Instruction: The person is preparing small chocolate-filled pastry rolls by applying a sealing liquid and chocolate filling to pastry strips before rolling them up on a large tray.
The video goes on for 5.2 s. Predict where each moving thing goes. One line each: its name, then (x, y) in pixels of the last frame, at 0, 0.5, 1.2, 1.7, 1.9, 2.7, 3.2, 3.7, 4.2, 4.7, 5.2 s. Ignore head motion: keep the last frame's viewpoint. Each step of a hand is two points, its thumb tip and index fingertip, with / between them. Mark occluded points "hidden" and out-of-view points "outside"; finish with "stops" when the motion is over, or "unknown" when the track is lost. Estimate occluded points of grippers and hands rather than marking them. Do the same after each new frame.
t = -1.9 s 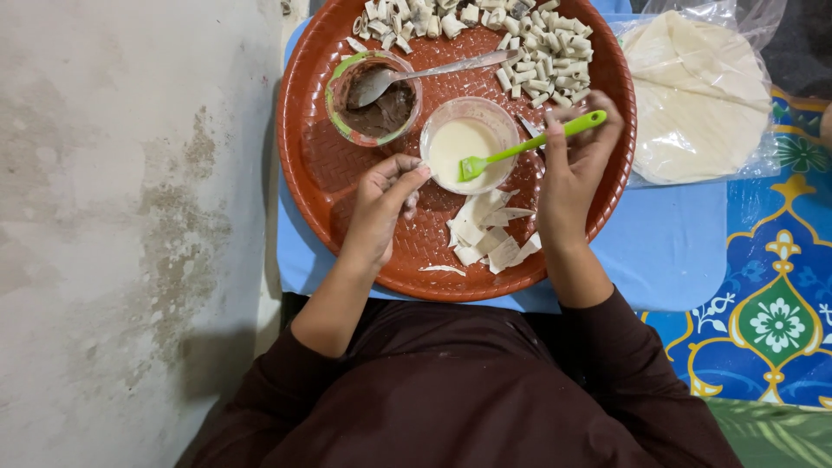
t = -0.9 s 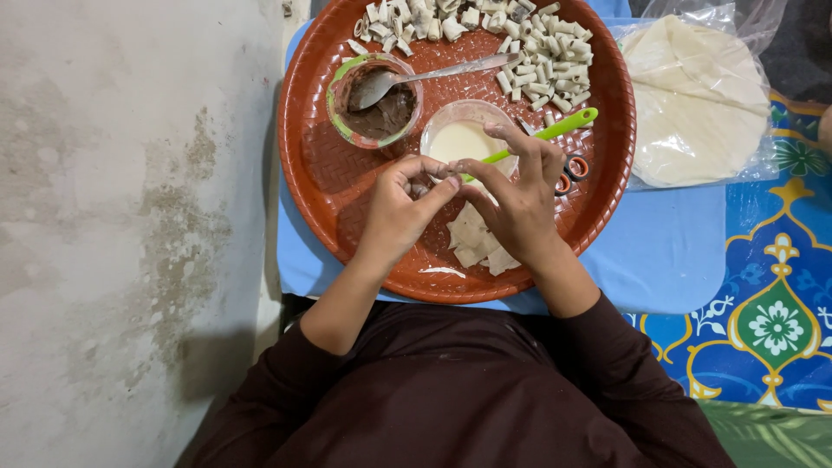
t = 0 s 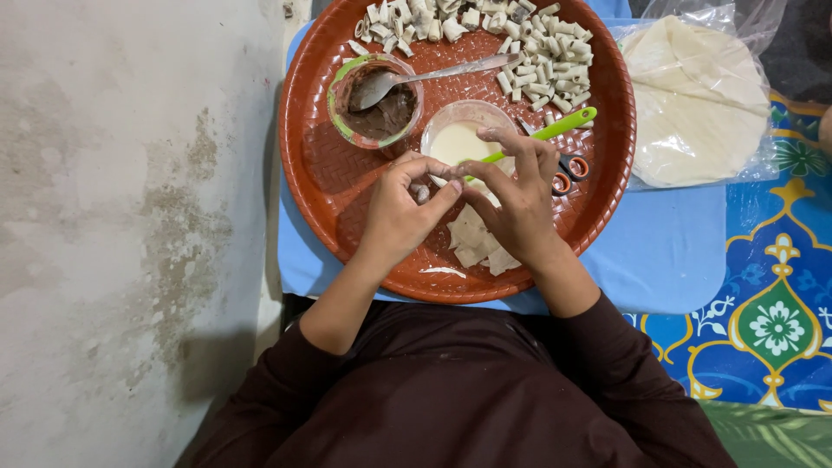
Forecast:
small pastry roll: (451, 179) (459, 190) (466, 184) (459, 180) (456, 176) (464, 170) stops
left hand: (456, 186)/(453, 181) (454, 190)/(463, 181) (461, 182)/(467, 182) (457, 186)/(459, 184) (453, 182)/(457, 182) (459, 175)/(459, 169) (465, 176)/(466, 170) stops
right hand: (451, 181)/(460, 166) (451, 185)/(459, 171) (447, 198)/(458, 161) (497, 173)/(471, 168) (503, 174)/(464, 175) (465, 183)/(503, 173) (469, 173)/(498, 164) stops

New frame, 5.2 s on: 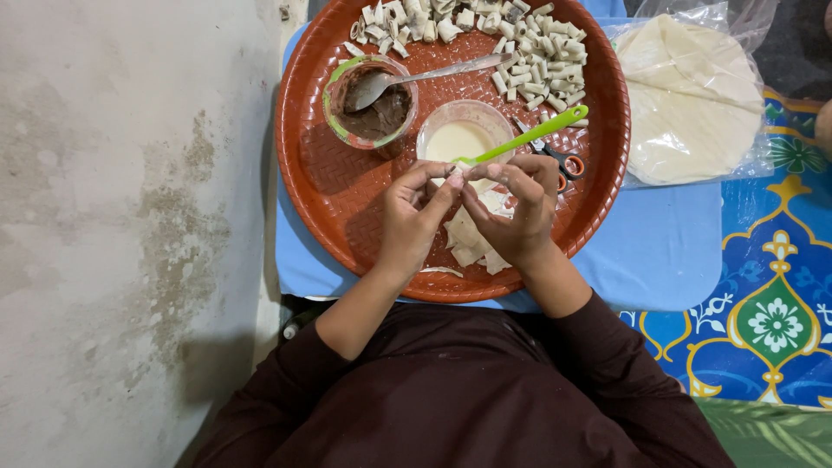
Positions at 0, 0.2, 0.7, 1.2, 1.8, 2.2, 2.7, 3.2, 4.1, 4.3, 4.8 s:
small pastry roll: (462, 170) (464, 169) (458, 169) (445, 181) (460, 181) (468, 182) (469, 186) (459, 179) (469, 187) stops
right hand: (465, 174)/(494, 166) (464, 173)/(498, 159) (470, 179)/(508, 157) (457, 184)/(488, 160) (459, 184)/(495, 159) (455, 190)/(506, 152) (453, 199)/(509, 147) (460, 177)/(495, 162) (451, 200)/(511, 148) (452, 186)/(502, 157) (460, 186)/(503, 163)

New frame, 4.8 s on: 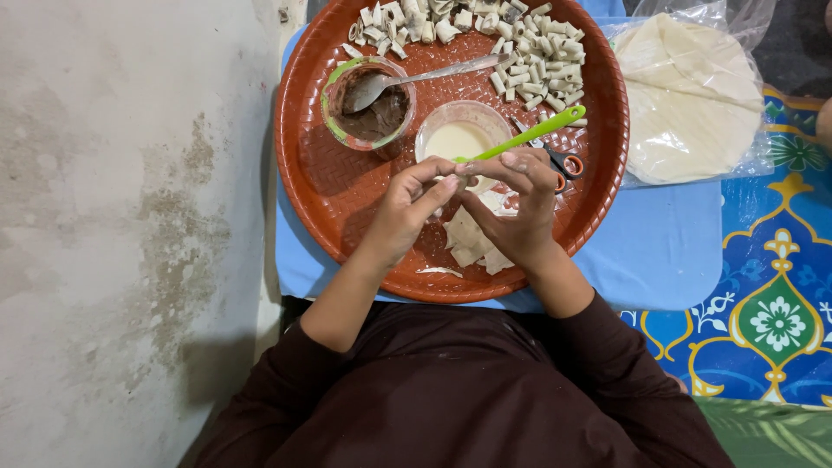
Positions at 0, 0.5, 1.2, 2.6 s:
left hand: (454, 178)/(468, 178) (459, 177)/(475, 175) (466, 183)/(466, 179) (412, 165)/(438, 175)
right hand: (461, 185)/(504, 162) (451, 194)/(510, 155) (454, 183)/(504, 159) (496, 161)/(580, 111)

